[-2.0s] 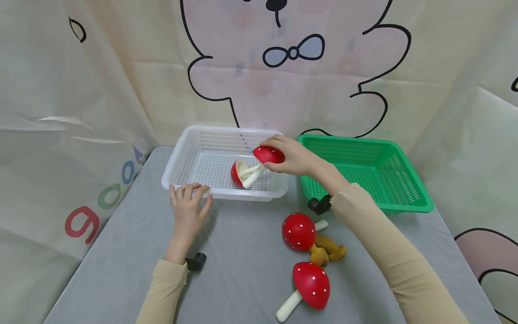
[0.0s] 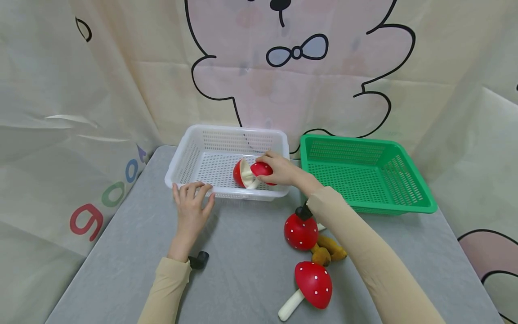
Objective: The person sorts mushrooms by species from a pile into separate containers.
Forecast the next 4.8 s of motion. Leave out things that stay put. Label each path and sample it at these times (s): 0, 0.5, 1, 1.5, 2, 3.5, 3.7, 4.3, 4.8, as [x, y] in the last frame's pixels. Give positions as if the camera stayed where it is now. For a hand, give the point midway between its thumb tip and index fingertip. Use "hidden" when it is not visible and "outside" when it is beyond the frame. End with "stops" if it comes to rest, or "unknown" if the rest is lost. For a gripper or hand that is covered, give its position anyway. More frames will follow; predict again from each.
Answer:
right hand: [261, 171] [261, 171] [266, 172] [268, 173] [269, 181] [282, 223] [287, 228] [294, 238] [297, 243]

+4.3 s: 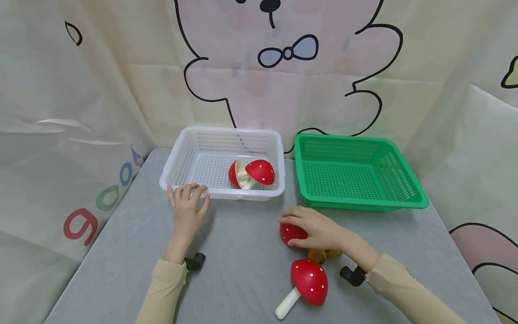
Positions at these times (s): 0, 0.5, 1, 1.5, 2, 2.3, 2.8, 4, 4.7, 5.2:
red spotted toy mushroom: [295, 232] [294, 233] [294, 233] [293, 232] [293, 232] [292, 232] [291, 230] [286, 226] [284, 223] [283, 221]

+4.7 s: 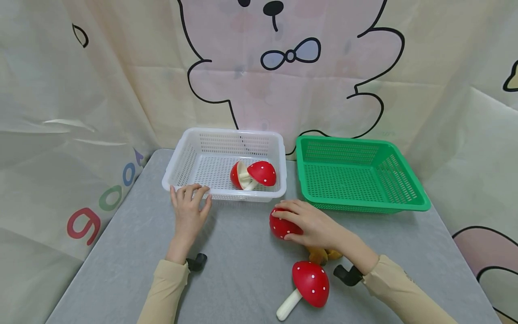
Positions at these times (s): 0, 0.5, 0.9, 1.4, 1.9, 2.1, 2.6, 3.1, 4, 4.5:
red spotted toy mushroom: [286, 224] [285, 221] [284, 220] [283, 214] [282, 211] [281, 209] [278, 206] [271, 201] [257, 185] hidden

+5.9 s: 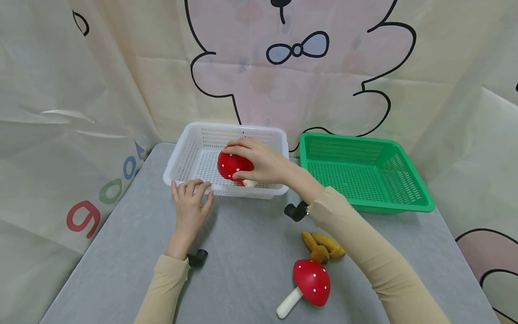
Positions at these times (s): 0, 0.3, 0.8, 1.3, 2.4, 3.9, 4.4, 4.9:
red spotted toy mushroom: [236, 165] [231, 164] [221, 165] [218, 163] [219, 170] [203, 171] stops
right hand: [231, 166] [228, 165] [218, 164] [216, 160] [217, 167] [227, 168] [234, 170] [239, 175]

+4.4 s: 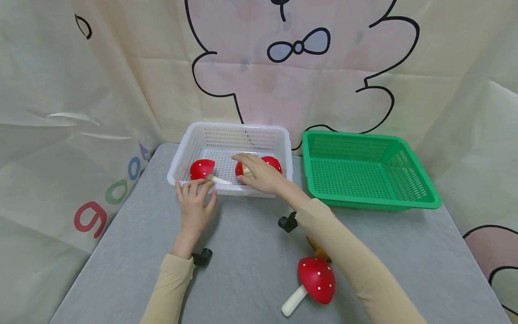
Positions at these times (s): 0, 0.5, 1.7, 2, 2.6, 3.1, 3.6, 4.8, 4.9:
right hand: [236, 169] [241, 175] [255, 188] [256, 192] [264, 202] [272, 213] [279, 223] [295, 246] [296, 249]

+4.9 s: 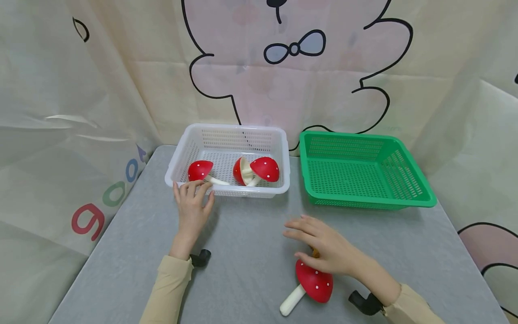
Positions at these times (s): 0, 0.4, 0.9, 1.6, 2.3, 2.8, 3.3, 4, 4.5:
right hand: [294, 248] [296, 256] [301, 266] [305, 279] stops

